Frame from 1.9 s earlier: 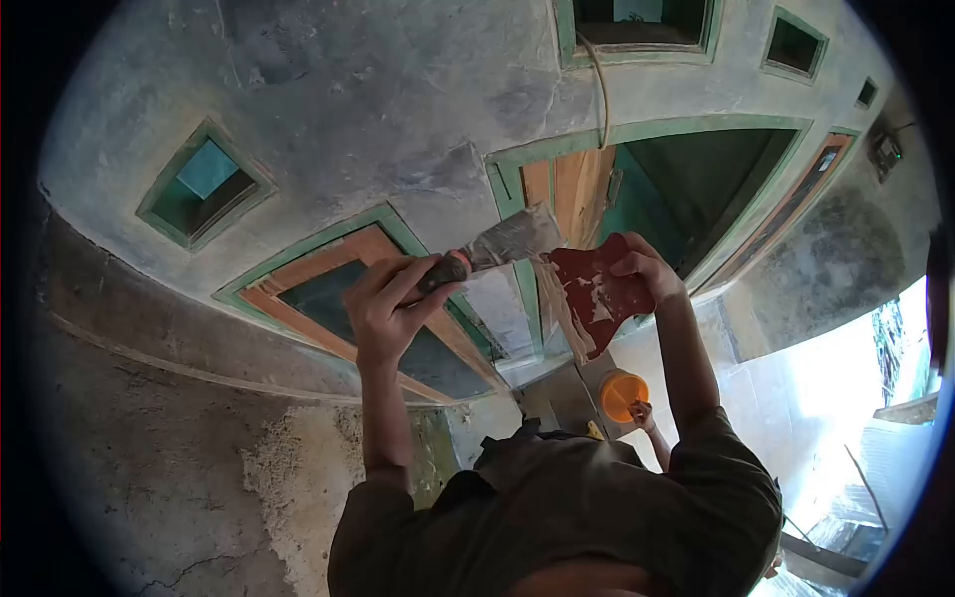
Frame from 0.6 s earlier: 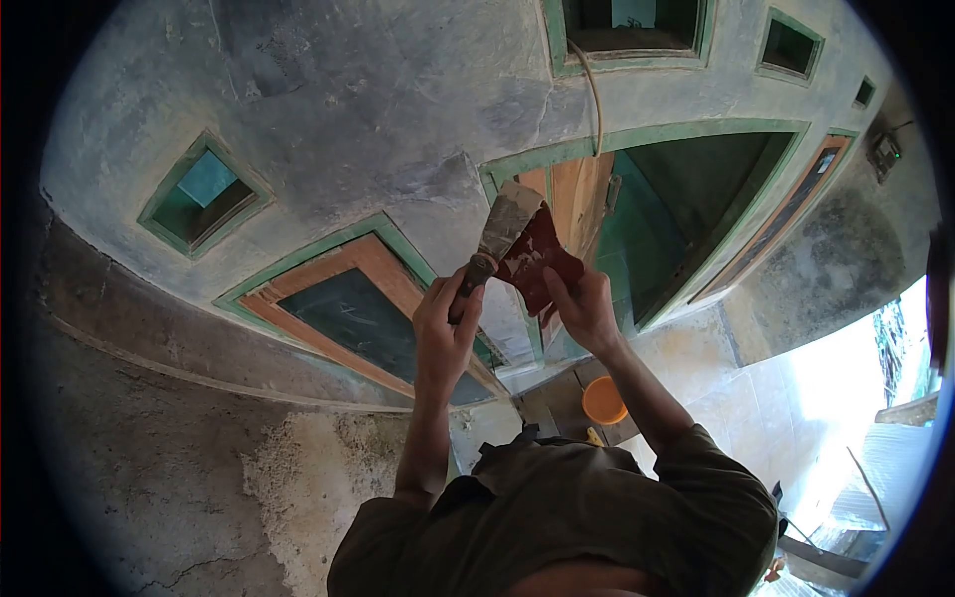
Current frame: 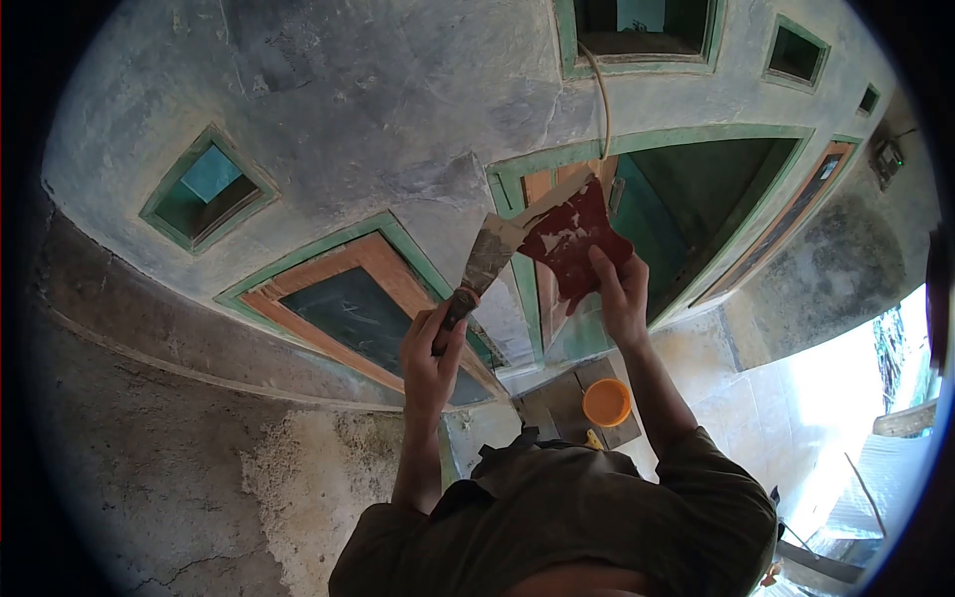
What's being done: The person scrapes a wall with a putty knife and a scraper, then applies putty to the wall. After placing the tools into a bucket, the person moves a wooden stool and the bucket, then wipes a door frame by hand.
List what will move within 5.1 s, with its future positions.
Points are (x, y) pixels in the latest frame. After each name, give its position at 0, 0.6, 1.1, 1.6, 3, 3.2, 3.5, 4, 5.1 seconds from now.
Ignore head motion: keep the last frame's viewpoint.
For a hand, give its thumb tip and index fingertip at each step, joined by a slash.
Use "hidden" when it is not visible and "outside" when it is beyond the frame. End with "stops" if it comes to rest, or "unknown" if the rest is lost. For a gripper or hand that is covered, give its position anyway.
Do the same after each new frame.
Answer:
metal putty knife with dark handle: (476, 275) (477, 258) (479, 265) (488, 258) (479, 262) (478, 262) (482, 264) (525, 281) (555, 286)
red plastic scraper: (575, 236) (579, 233) (594, 229) (602, 234) (601, 230) (601, 229) (599, 234) (721, 170) (757, 104)
left hand: (461, 323)/(452, 302) (460, 306)/(449, 284) (462, 311)/(453, 291) (470, 303)/(461, 282) (462, 310)/(451, 286) (463, 309)/(452, 284) (466, 309)/(455, 285) (507, 314)/(502, 303) (536, 317)/(533, 306)
right hand: (597, 252)/(583, 244) (603, 250)/(588, 248) (617, 248)/(606, 245) (627, 255)/(614, 250) (627, 250)/(616, 245) (627, 250)/(615, 246) (623, 254)/(609, 250) (729, 201)/(724, 189) (749, 119)/(751, 114)

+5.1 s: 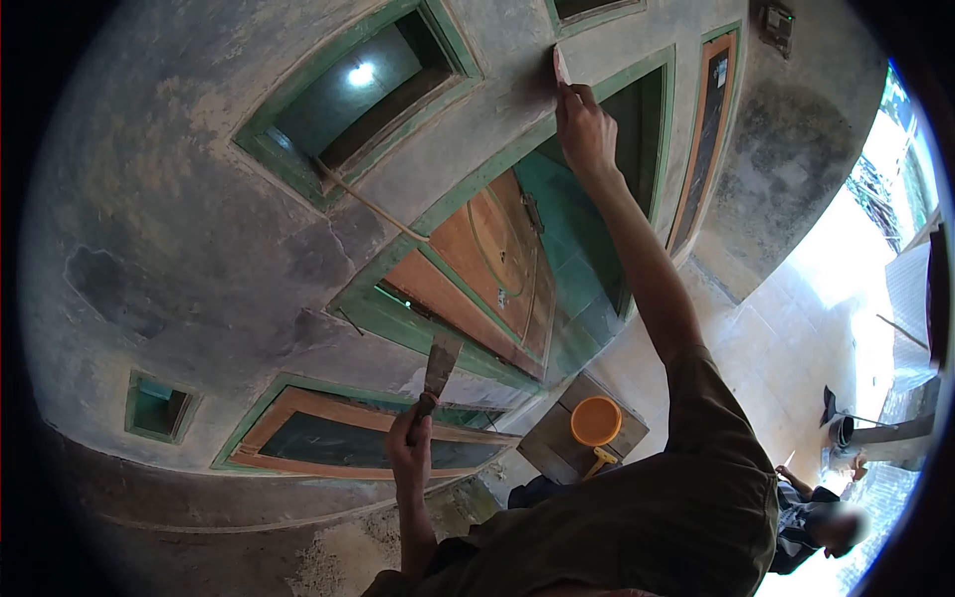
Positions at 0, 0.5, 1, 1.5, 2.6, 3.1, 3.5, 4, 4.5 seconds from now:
metal putty knife with dark handle: (434, 382) (444, 370) (442, 367) (439, 365) (441, 363) (443, 364) (436, 368) (435, 367) (436, 359)
red plastic scraper: (561, 72) (527, 102) (534, 104) (575, 71) (532, 85) (570, 98) (534, 107) (532, 97) (562, 77)
left hand: (425, 419)/(423, 407) (434, 406)/(430, 396) (433, 403)/(429, 395) stops
right hand: (559, 97)/(562, 88) (537, 132)/(536, 121) (561, 99)/(562, 98) (599, 66)/(602, 64) (531, 116)/(533, 107) (587, 108)/(585, 100) (552, 109)/(549, 98) (555, 99)/(558, 93) (583, 74)/(585, 69)

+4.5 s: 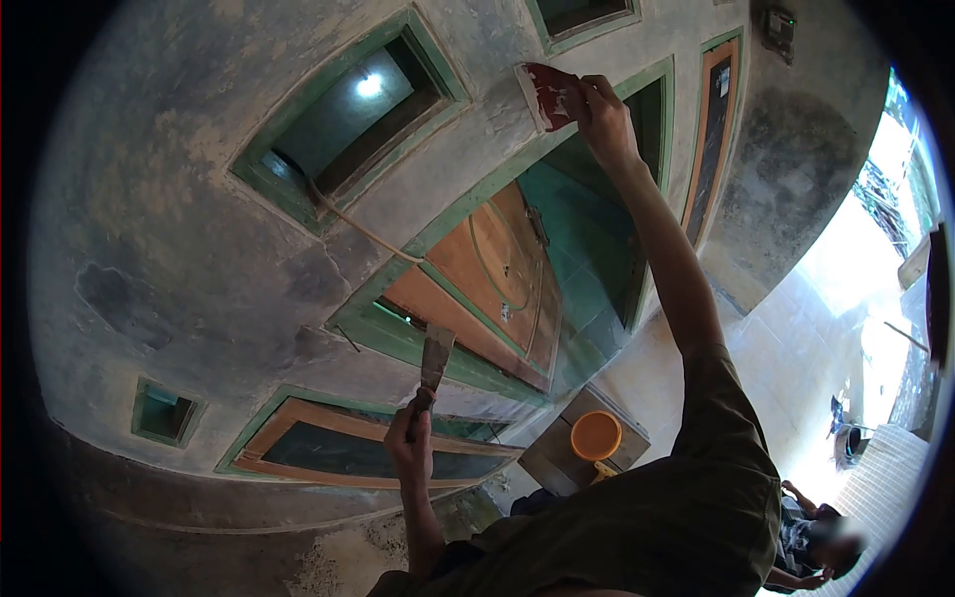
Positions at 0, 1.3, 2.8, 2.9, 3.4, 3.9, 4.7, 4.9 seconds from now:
metal putty knife with dark handle: (430, 376) (432, 376) (419, 382) (419, 382) (415, 389) (417, 383) stops
red plastic scraper: (552, 96) (525, 105) (544, 107) (546, 105) (590, 85) (533, 90) (501, 154) (570, 110)
left hand: (423, 414)/(421, 408) (425, 411)/(422, 405) (413, 420)/(411, 414) (413, 421)/(411, 413) (409, 428)/(406, 418) (411, 422)/(410, 416) stops
right hand: (573, 92)/(575, 87) (517, 136)/(517, 125) (565, 109)/(569, 101) (570, 106)/(571, 97) (599, 95)/(601, 92) (527, 120)/(529, 105) (511, 172)/(511, 158) (581, 122)/(582, 115)

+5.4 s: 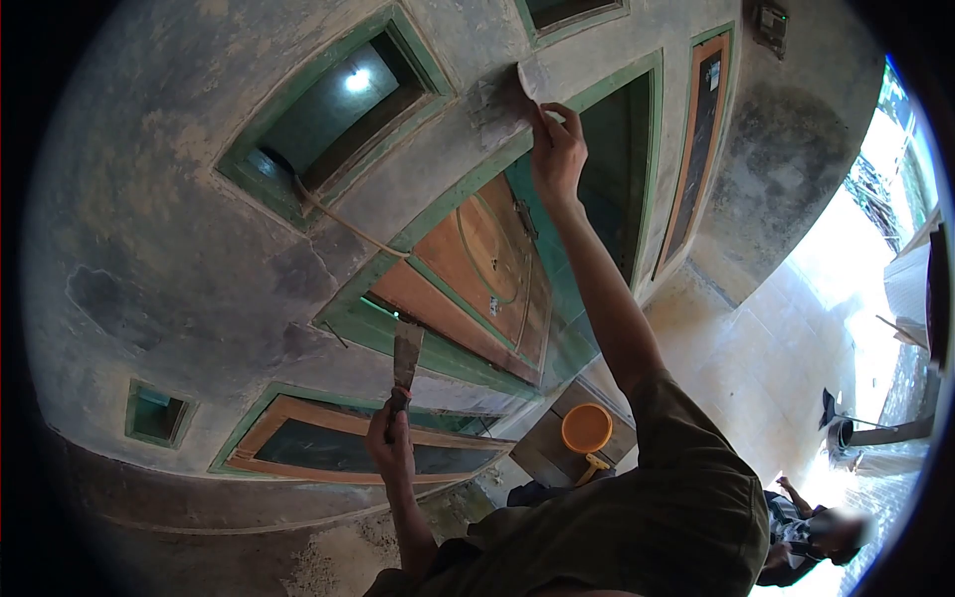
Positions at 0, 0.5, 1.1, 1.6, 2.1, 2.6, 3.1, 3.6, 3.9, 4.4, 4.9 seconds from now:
metal putty knife with dark handle: (403, 376) (401, 378) (394, 385) (395, 385) (402, 382) (400, 380) (398, 386) (381, 399) stops
red plastic scraper: (530, 90) (504, 135) (504, 118) (551, 85) (561, 78) (516, 97) (516, 107) (538, 82) (489, 112) (531, 117) (496, 122)
left hand: (398, 413)/(395, 400) (394, 416)/(393, 403) (391, 422)/(393, 417) (391, 421)/(392, 413) (398, 419)/(399, 409) (396, 418)/(395, 408) (393, 424)/(392, 413) (380, 434)/(381, 423) stops
right hand: (536, 118)/(537, 112) (525, 150)/(525, 142) (524, 121)/(525, 113) (567, 86)/(572, 82) (576, 89)/(577, 85) (519, 128)/(518, 116) (538, 128)/(533, 122) (551, 96)/(552, 98) (511, 133)/(512, 130) (551, 125)/(551, 120) (519, 124)/(520, 117)

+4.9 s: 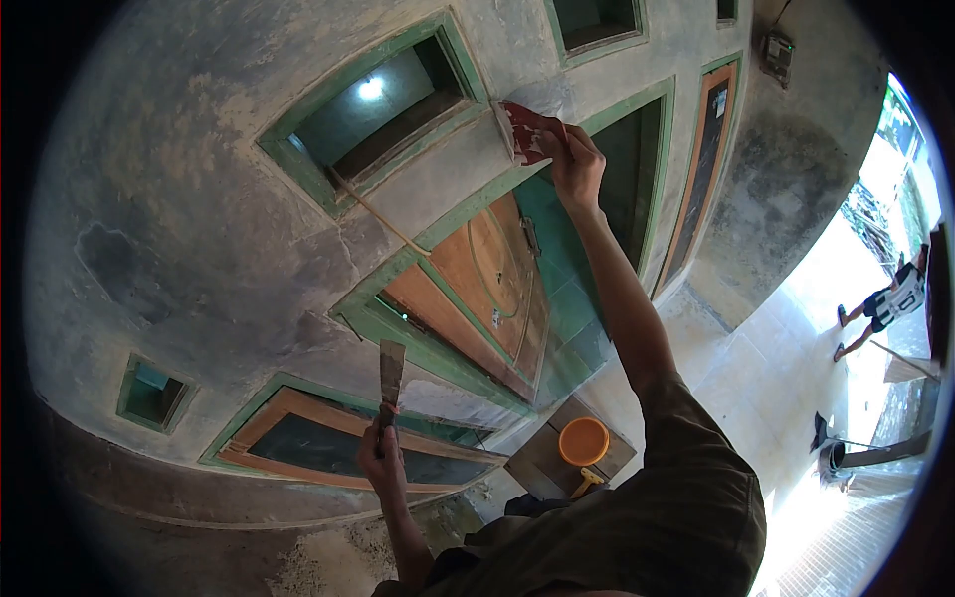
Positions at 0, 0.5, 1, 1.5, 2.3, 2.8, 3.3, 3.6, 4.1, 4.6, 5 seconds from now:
metal putty knife with dark handle: (389, 394) (397, 387) (398, 386) (407, 384) (406, 398) (397, 400) (368, 384) (337, 380) (318, 395) stops
red plastic scraper: (527, 133) (573, 108) (591, 100) (524, 239) (487, 341) (478, 300) outside hidden hidden hidden hidden
left hand: (387, 428)/(388, 418) (392, 423)/(393, 412) (395, 423)/(394, 409) (406, 422)/(396, 413) (408, 432)/(392, 421) (398, 436)/(382, 424) (372, 425)/(352, 411) (348, 425)/(327, 412) (335, 438)/(313, 426) stops
right hand: (548, 136)/(549, 130) (591, 110)/(595, 105) (602, 109)/(606, 107) (546, 231)/(538, 245) (506, 327)/(499, 337) (493, 306)/(487, 302) outside unknown

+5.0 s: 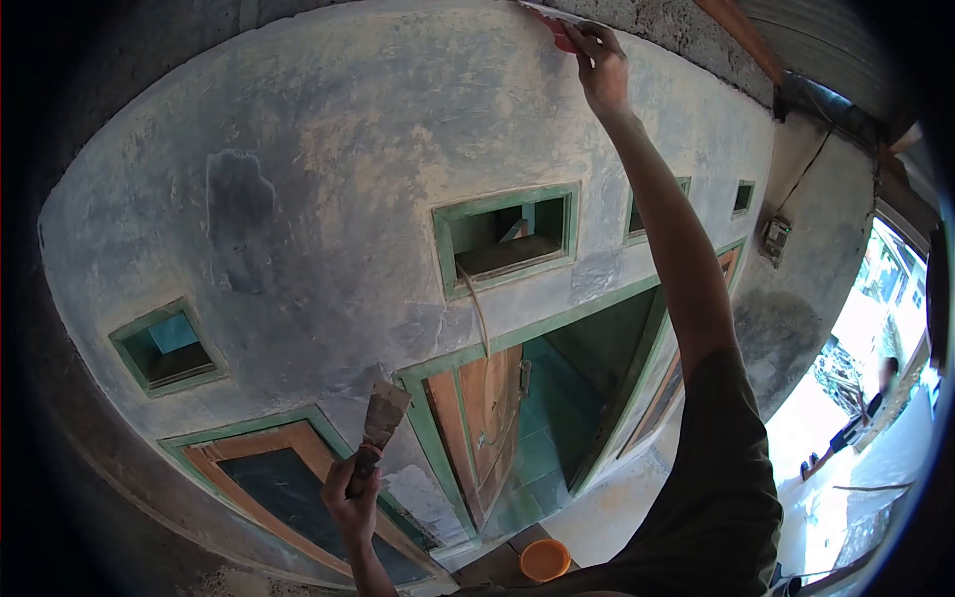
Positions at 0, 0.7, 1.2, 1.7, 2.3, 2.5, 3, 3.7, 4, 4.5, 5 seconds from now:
metal putty knife with dark handle: (376, 434) (366, 434) (391, 418) (418, 405) (417, 407) (412, 406) (411, 400) (404, 407) (401, 411) (390, 414) (403, 407)
red plastic scraper: (557, 30) (551, 31) (543, 35) (551, 77) (578, 58) (558, 48) (561, 52) (584, 55) (575, 46) (547, 49) (555, 53)
left hand: (378, 473)/(359, 458) (370, 471)/(352, 462) (394, 457)/(376, 445) (417, 446)/(400, 429) (415, 445)/(398, 430) (411, 445)/(394, 430) (411, 439)/(394, 423) unknown
right hand: (574, 45)/(565, 23) (567, 43)/(558, 22) (559, 52)/(545, 31) (578, 99)/(558, 76) (595, 61)/(590, 66) (573, 46)/(568, 50) (571, 49)/(582, 55) (605, 49)/(608, 50) (598, 35)/(592, 44) (563, 36)/(561, 45) (571, 42)/(572, 48)

